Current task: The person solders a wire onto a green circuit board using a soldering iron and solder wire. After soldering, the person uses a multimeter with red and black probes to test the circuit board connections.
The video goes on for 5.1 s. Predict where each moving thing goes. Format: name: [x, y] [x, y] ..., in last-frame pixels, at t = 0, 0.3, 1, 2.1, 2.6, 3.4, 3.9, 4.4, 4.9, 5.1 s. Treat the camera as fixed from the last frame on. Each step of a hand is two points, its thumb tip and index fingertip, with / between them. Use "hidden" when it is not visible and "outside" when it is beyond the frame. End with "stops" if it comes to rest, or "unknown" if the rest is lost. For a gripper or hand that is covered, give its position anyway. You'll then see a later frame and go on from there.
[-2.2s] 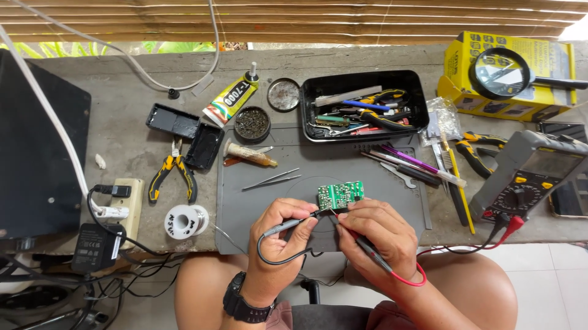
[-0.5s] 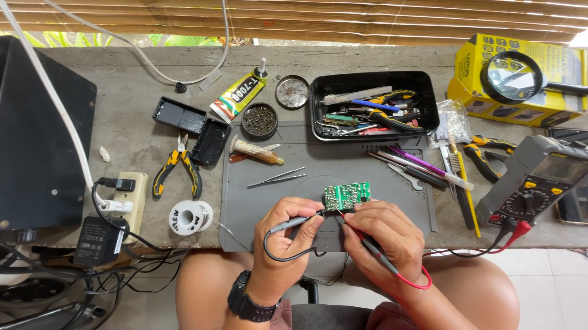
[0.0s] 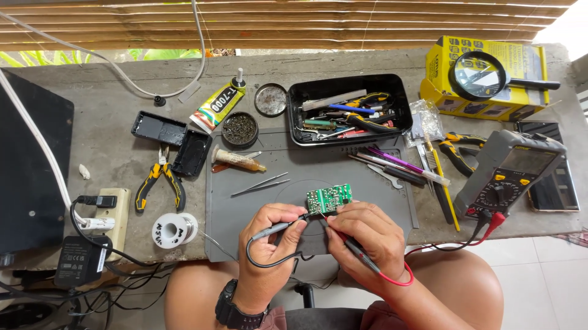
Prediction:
grey multimeter probe with black lead: [274, 229] [273, 229] [273, 229] [274, 228] [273, 226] [276, 229] [286, 238] [291, 243] stops

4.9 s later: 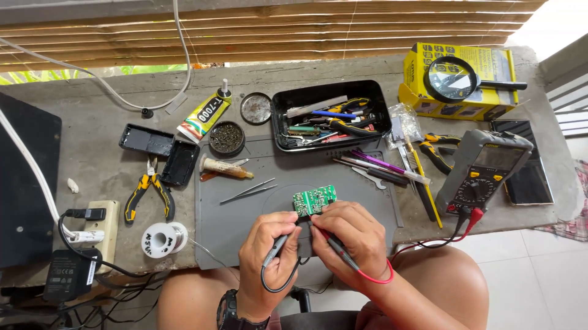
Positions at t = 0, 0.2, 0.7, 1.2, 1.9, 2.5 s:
green circuit board: [315, 201] [315, 201] [315, 201] [314, 201] [310, 201] [308, 217]
grey multimeter probe with black lead: [277, 248] [277, 248] [276, 246] [245, 228] [269, 233] [278, 246]
red and grey multimeter probe: [338, 248] [339, 249] [340, 248] [364, 243] [365, 216] [354, 194]
left hand: [295, 230]/[292, 228] [295, 231]/[293, 228] [294, 229]/[291, 228] [269, 222]/[271, 219] [291, 227]/[283, 207] [313, 247]/[291, 221]
right hand: [312, 226]/[314, 223] [311, 227]/[315, 223] [313, 226]/[316, 224] [337, 220]/[334, 211] [332, 201]/[335, 186] [319, 198]/[323, 176]

